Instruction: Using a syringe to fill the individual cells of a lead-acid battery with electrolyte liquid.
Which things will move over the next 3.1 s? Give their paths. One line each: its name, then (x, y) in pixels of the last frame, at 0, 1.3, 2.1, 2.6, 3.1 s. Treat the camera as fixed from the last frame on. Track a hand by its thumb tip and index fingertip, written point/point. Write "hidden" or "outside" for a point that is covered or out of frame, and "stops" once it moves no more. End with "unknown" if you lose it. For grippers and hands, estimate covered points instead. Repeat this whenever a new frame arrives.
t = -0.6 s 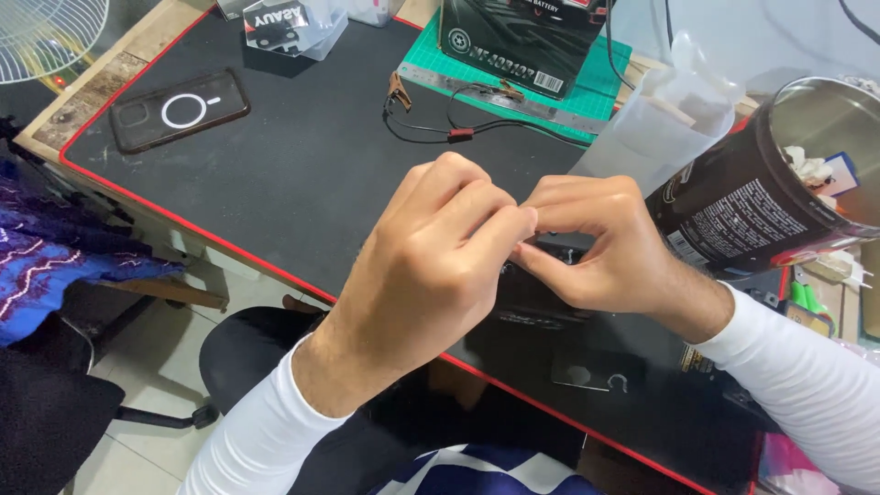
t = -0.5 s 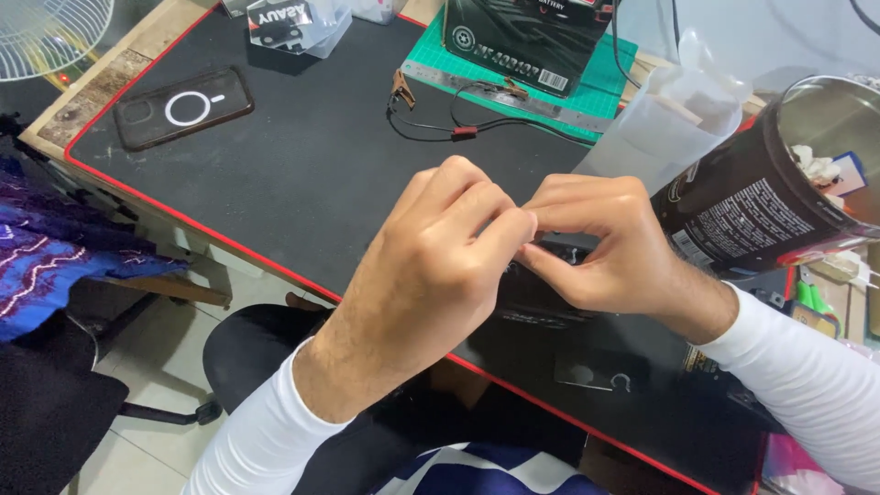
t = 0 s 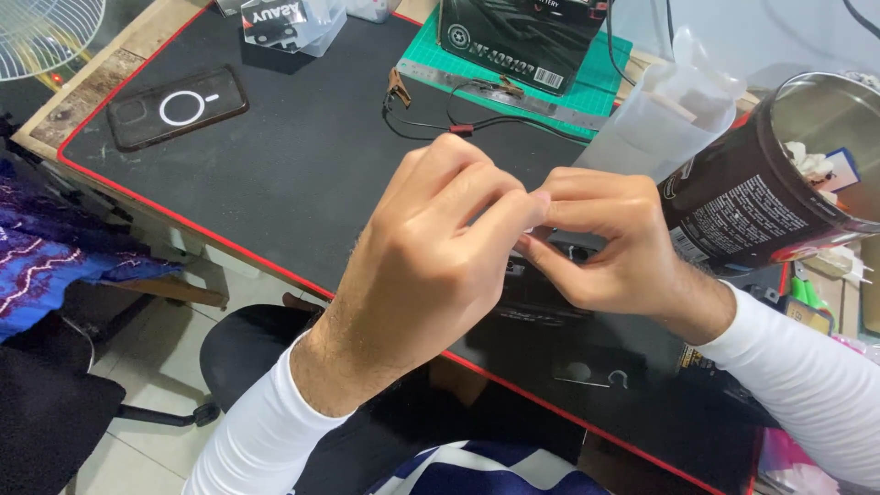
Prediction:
left hand: (512, 185)/(523, 219) (504, 193)/(523, 226) (537, 182)/(513, 231) (529, 180)/(509, 240) (486, 201)/(518, 239)
right hand: (514, 228)/(522, 239) (519, 218)/(522, 240) (521, 220)/(540, 251) (525, 220)/(544, 253) (521, 225)/(521, 249)

